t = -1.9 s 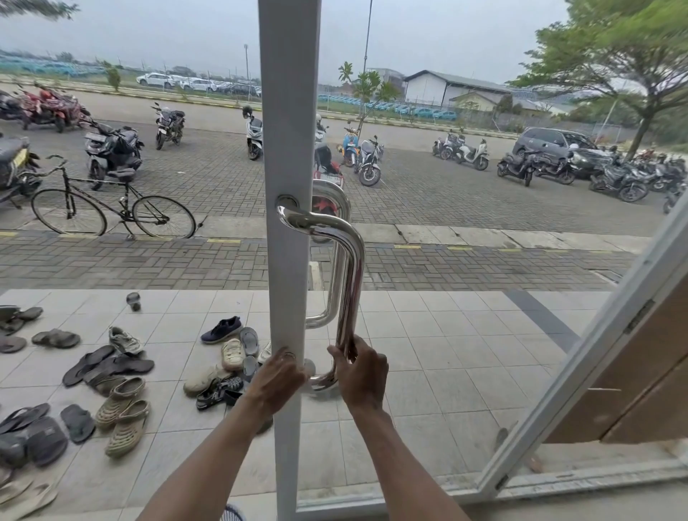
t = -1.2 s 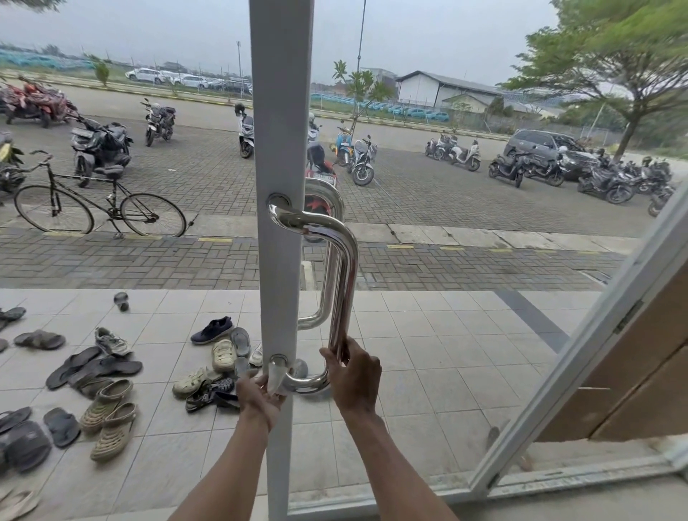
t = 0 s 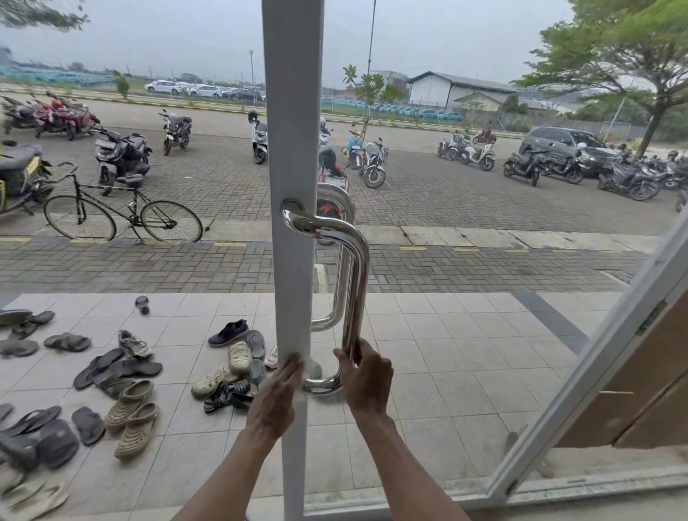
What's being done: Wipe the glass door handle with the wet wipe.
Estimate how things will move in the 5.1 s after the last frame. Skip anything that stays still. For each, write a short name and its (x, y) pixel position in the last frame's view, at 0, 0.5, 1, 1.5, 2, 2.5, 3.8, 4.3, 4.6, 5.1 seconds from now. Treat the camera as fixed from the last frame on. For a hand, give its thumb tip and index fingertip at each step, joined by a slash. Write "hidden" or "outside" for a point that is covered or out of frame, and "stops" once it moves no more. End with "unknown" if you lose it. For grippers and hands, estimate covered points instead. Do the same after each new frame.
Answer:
white wet wipe: (305, 370) (305, 384) (315, 380) (314, 372) (313, 371) hidden hidden hidden hidden hidden
left hand: (276, 395)/(298, 353) (298, 389)/(309, 381) (309, 389)/(311, 388) (299, 378)/(306, 382) (294, 377)/(298, 375) (292, 367)/(299, 369) (347, 356)/(356, 355) (344, 353)/(351, 354) (352, 353)/(353, 359) (356, 330)/(362, 328)
right hand: (334, 346)/(345, 347) (336, 347)/(345, 346) (334, 347)/(345, 347) (336, 347)/(347, 345) (335, 347)/(346, 346) (334, 348)/(345, 348) (338, 347)/(348, 346) (337, 341)/(348, 346) (337, 339)/(352, 350) (348, 317)/(364, 335)

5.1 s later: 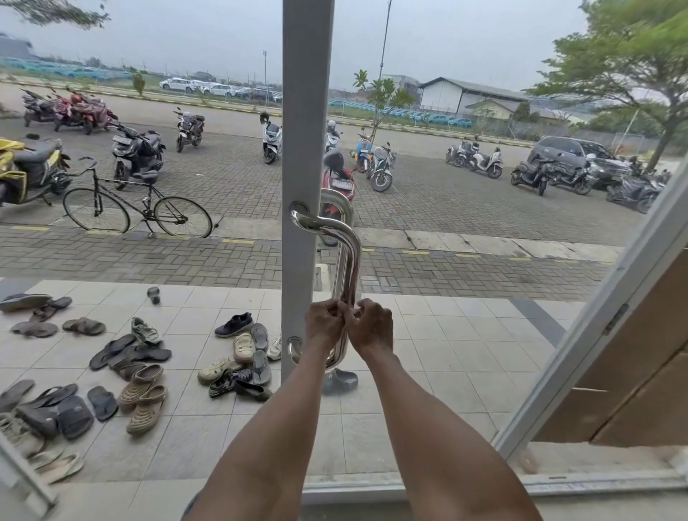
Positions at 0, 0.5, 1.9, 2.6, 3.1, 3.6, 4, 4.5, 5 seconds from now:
white wet wipe: hidden (358, 286) (347, 276) (346, 269) (351, 254) (347, 221) (338, 212) (318, 216) (297, 220)
left hand: (348, 312)/(353, 311) (365, 286)/(359, 285) (338, 283)/(348, 271) (340, 272)/(353, 269) (297, 268)/(300, 252) (310, 273)/(296, 238) (293, 270)/(289, 227) (295, 244)/(292, 206) (272, 252)/(287, 204)
right hand: (341, 299)/(354, 316) (357, 294)/(363, 296) (351, 274)/(352, 280) (348, 273)/(352, 278) (349, 257)/(361, 247) (344, 233)/(340, 227) (331, 230)/(326, 222) (291, 219)/(292, 221) (311, 219)/(302, 221)

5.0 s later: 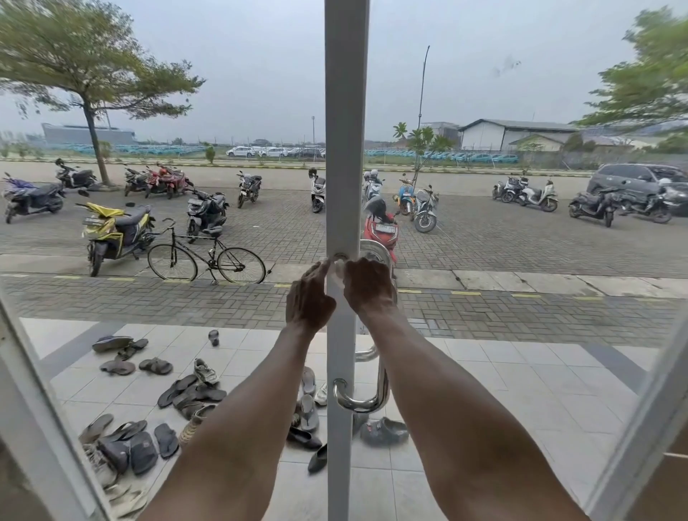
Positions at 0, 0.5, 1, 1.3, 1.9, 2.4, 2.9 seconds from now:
white wet wipe: (338, 271) (338, 269) (338, 267) (339, 268) (339, 269) (368, 276) (386, 288)
left hand: (317, 299)/(329, 257) (299, 306)/(310, 268) (335, 283)/(341, 269) (331, 289)/(327, 282) (328, 289)/(339, 264) (337, 288)/(346, 268) (340, 310)/(341, 288)
right hand: (350, 270)/(342, 272) (327, 257)/(325, 260) (349, 267)/(345, 269) (327, 263)/(326, 268) (353, 274)/(346, 273) (376, 284)/(380, 272) (377, 294)/(390, 289)

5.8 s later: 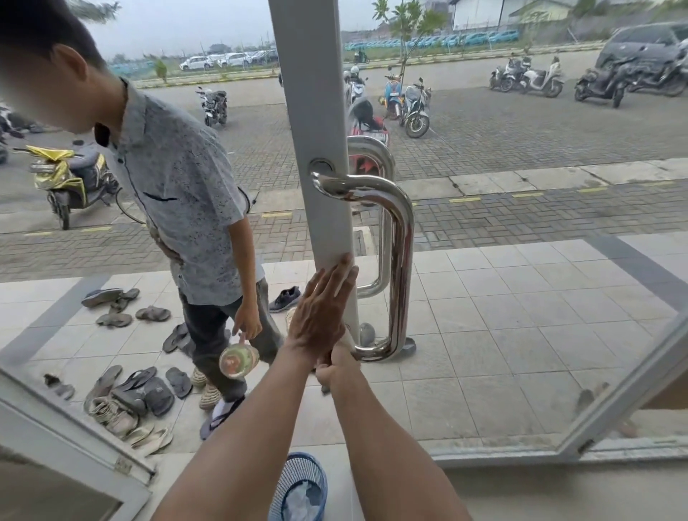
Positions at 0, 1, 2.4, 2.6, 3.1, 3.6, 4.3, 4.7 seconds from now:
white wet wipe: hidden hidden (333, 384) (353, 369) (372, 337) (318, 147) (298, 190) (286, 215)
left hand: (332, 310)/(352, 268) (325, 319)/(349, 268) (299, 339)/(321, 287) (288, 343)/(311, 292) (293, 336)/(315, 285) (312, 326)/(333, 273) (300, 317)/(318, 258) (306, 319)/(315, 262)
right hand: (315, 342)/(317, 344) (333, 361)/(336, 339) (342, 400)/(337, 391) (384, 368)/(354, 360) (413, 343)/(378, 330) (296, 208)/(323, 158) (308, 178)/(317, 175) (281, 213)/(284, 197)

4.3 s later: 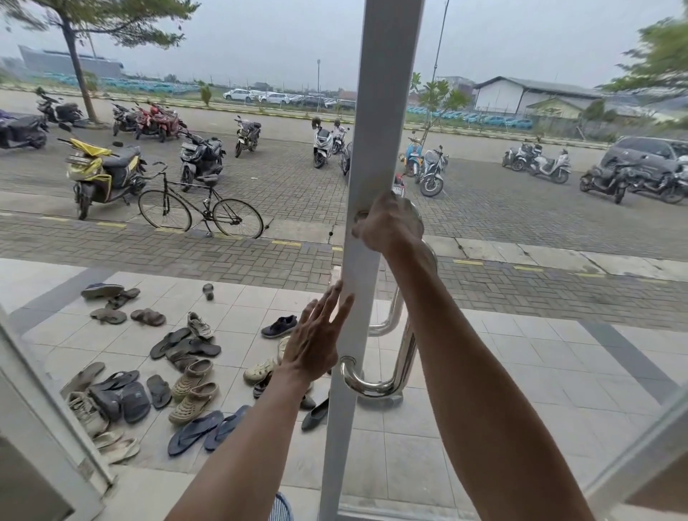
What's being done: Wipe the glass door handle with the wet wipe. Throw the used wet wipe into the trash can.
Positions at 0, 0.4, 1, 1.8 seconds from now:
white wet wipe: (354, 235) (342, 253) (382, 250) (256, 497)
left hand: (321, 341)/(348, 292) (326, 344)/(345, 295) (312, 337)/(331, 295) (252, 498)/(258, 494)
right hand: (359, 226)/(368, 225) (338, 251)/(342, 238) (404, 250)/(395, 230) (254, 498)/(251, 492)

